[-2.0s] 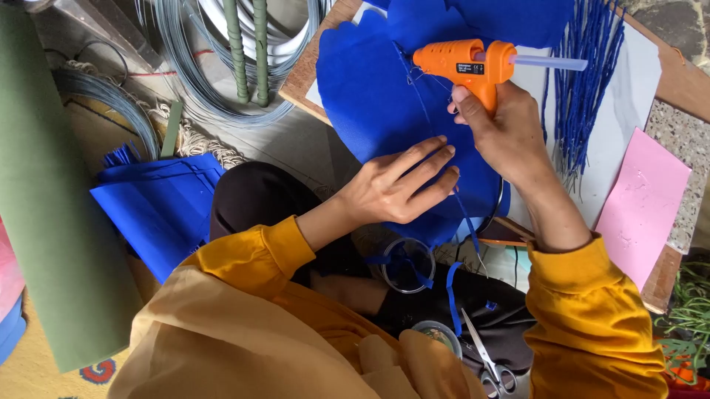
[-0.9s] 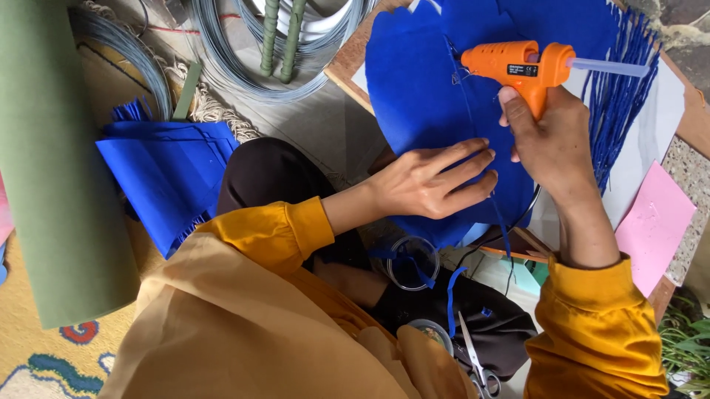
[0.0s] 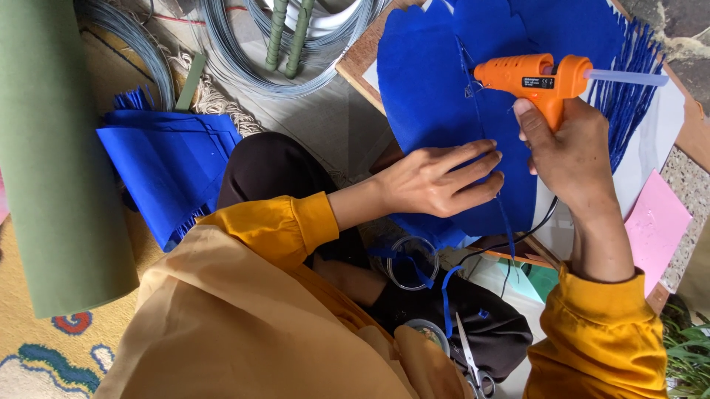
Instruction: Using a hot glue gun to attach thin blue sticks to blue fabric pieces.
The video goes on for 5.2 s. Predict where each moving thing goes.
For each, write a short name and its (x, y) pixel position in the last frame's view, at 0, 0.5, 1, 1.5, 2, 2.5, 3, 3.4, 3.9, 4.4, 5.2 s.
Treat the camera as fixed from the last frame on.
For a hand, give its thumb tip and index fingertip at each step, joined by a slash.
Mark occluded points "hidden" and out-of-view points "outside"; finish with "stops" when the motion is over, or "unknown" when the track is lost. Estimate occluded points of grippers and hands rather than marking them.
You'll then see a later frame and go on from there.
orange hot glue gun: (538, 81) (548, 99) (554, 116) (558, 134) (563, 148) (564, 158) (578, 172) (632, 188) outside (699, 246) outside
blue fabric petal: (457, 111) (459, 112) (458, 115) (460, 119) (462, 118) (459, 117) (465, 117) (476, 113) (472, 117) (478, 119) (470, 111)
thin blue stick: (484, 133) (484, 135) (483, 138) (485, 142) (486, 141) (483, 138) (486, 145) (490, 152) (487, 147) (491, 148) (485, 141)
left hand: (486, 172)/(493, 174) (488, 176)/(493, 176) (489, 181)/(494, 174) (486, 178)/(494, 177) (480, 174)/(494, 178) (484, 178)/(491, 176) (481, 173)/(491, 174) (498, 184)/(501, 179) (493, 182)/(500, 176) stops
right hand: (518, 107)/(529, 124) (527, 123)/(537, 139) (531, 140)/(541, 159) (537, 157)/(548, 179) (545, 173)/(550, 181) (547, 183)/(554, 193) (555, 197)/(555, 189) (614, 200)/(571, 181) (705, 272)/outside (655, 252)/(672, 249) (500, 229)/(523, 214)

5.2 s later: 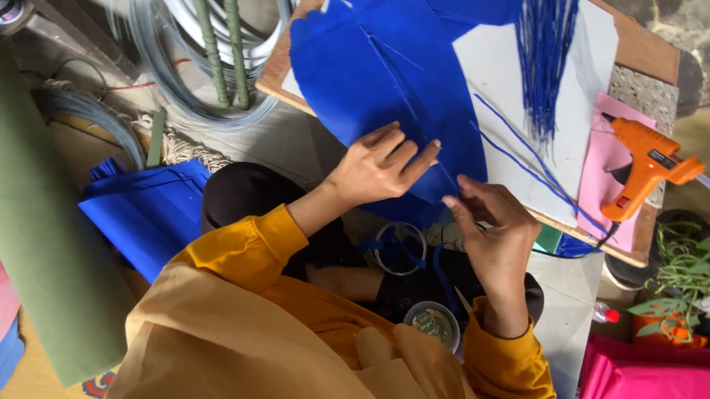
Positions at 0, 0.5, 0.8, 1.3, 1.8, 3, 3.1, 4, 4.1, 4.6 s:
blue fabric petal: (390, 94) (397, 95) (395, 87) (408, 96) (403, 94) (408, 86) (404, 87) (389, 90) stops
thin blue stick: (414, 116) (419, 113) (419, 114) (419, 115) (417, 117) (421, 115) (416, 114) (417, 100) stops
left hand: (430, 150)/(437, 141) (352, 60)/(364, 24) (344, 70)/(361, 35) (354, 63)/(366, 26) (357, 58)/(369, 29) (401, 64)/(370, 25) (403, 68)/(371, 25) (270, 52)/(269, 56) (279, 35)/(273, 40) (314, 39)/outside
right hand: (448, 193)/(463, 173) (457, 187)/(463, 173) (435, 197)/(445, 177) (456, 193)/(462, 175) (456, 190)/(457, 173) (456, 185)/(460, 169) (474, 178)/(486, 162) (490, 169)/(515, 143) (478, 170)/(500, 150) (470, 151)/(476, 125)

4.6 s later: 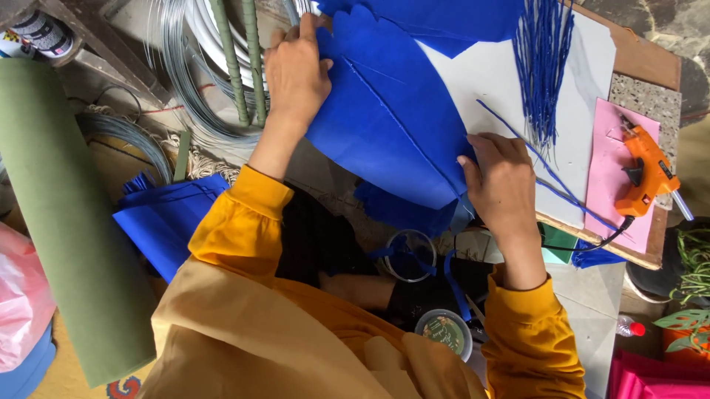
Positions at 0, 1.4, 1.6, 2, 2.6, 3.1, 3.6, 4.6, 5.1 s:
orange hot glue gun: (650, 170) (650, 170) (650, 170) (652, 179) outside (550, 144) (471, 110) (441, 105) (432, 109)
blue fabric petal: (388, 111) (409, 91) (414, 82) (408, 79) (406, 83) (391, 82) (387, 85) (373, 91) (364, 94)
thin blue stick: (404, 129) (404, 129) (404, 129) (404, 129) (404, 129) (404, 129) (404, 105) (391, 106) (383, 104)
left hand: (319, 65)/(315, 18) (390, 120)/(394, 59) (389, 149)/(398, 112) (391, 160)/(395, 130) (387, 147)/(388, 125) (420, 173)/(418, 163) (414, 164)/(422, 157) (404, 164)/(414, 153) (394, 164)/(411, 155)
right hand: (466, 163)/(471, 138) (656, 234)/(664, 246) (653, 220)/(658, 237) (628, 197)/(630, 216) (697, 230)/outside (508, 164)/(521, 142) (454, 133)/(457, 123) (439, 127)/(443, 128) (437, 131)/(443, 132)

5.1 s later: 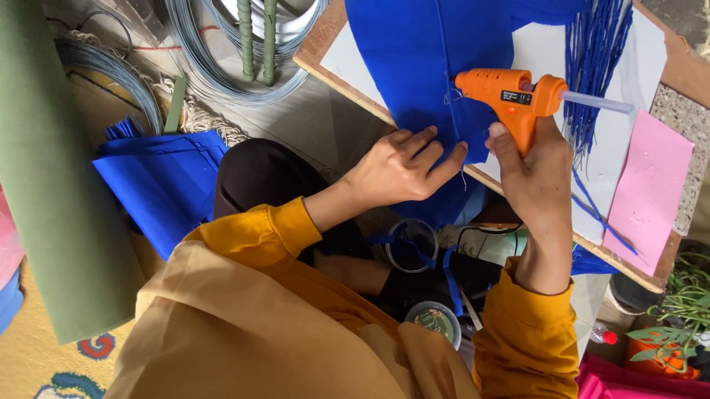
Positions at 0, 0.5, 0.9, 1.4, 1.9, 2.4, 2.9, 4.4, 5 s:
orange hot glue gun: (513, 96) (514, 99) (511, 92) (510, 103) (513, 119) (519, 133) (520, 138) (523, 166) (635, 193)
left hand: (442, 150)/(461, 143) (444, 154)/(457, 140) (441, 157)/(454, 141) (442, 158)/(450, 143) (438, 157)/(449, 142) (445, 158)/(451, 144) (419, 135)/(417, 116) (419, 129)/(419, 109) (420, 129)/(423, 109)
right hand: (499, 121)/(502, 123) (498, 133)/(509, 135) (493, 126)/(506, 123) (494, 136)/(509, 137) (503, 152)/(518, 158) (512, 169)/(522, 152) (513, 173)/(524, 157) (518, 198)/(534, 180) (606, 219)/(597, 192)

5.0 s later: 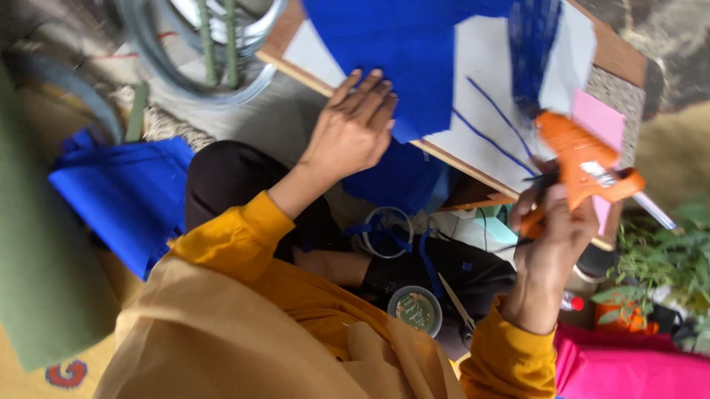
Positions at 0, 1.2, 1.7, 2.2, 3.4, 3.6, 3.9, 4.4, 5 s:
orange hot glue gun: (582, 158) (644, 163) (637, 163) stops
blue fabric petal: (390, 47) (405, 45) (406, 43) (413, 45) (413, 48) (414, 47) (408, 38) (404, 39) (409, 48)
thin blue stick: (407, 70) (407, 70) (407, 70) (418, 68) (426, 74) (429, 69) (417, 57) (416, 57) (422, 71)
left hand: (389, 116)/(391, 97) (397, 121)/(402, 97) (386, 53)/(394, 22) (386, 51)/(401, 17) (409, 34)/(401, 18) (375, 42)/(405, 1) (381, 61)/(422, 29) (383, 62)/(429, 21) (381, 61)/outside
right hand: (560, 183)/(551, 162) (612, 187)/(642, 177) (425, 163)/(448, 143) (447, 147)/(452, 133) (473, 146)/(475, 119) (458, 117)/(448, 87) (426, 109)/(421, 74) (429, 104)/(420, 75) (479, 159)/(471, 131)

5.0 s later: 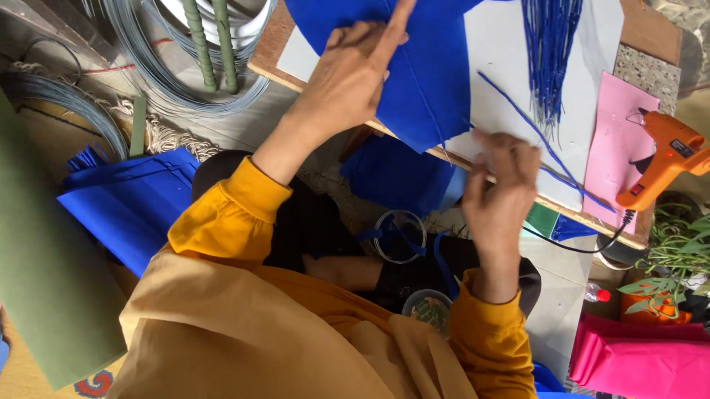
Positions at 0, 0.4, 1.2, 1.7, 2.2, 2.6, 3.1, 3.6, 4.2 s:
blue fabric petal: (402, 50) (402, 47) (405, 46) (405, 46) (405, 46) (411, 36) (412, 75) (412, 79) (404, 68)
thin blue stick: (555, 175) (555, 175) (535, 163) (550, 166) (683, 258) (586, 208) (545, 179) (428, 95) (394, 89)
left hand: (375, 64)/outside (403, 92)/(419, 15) (356, 141)/(348, 139) (208, 214)/(179, 184) (282, 179)/(285, 202) (399, 79)/(380, 45) (404, 117)/(379, 77) (383, 111)/(370, 72) (376, 105)/(363, 57)
right hand: (485, 164)/(475, 135) (448, 165)/(449, 146) (516, 166)/(528, 144) (535, 166)/(535, 156) (685, 248)/(696, 244) (578, 210)/(583, 205) (535, 182)/(541, 152) (420, 92)/(414, 89) (383, 83)/(378, 80)

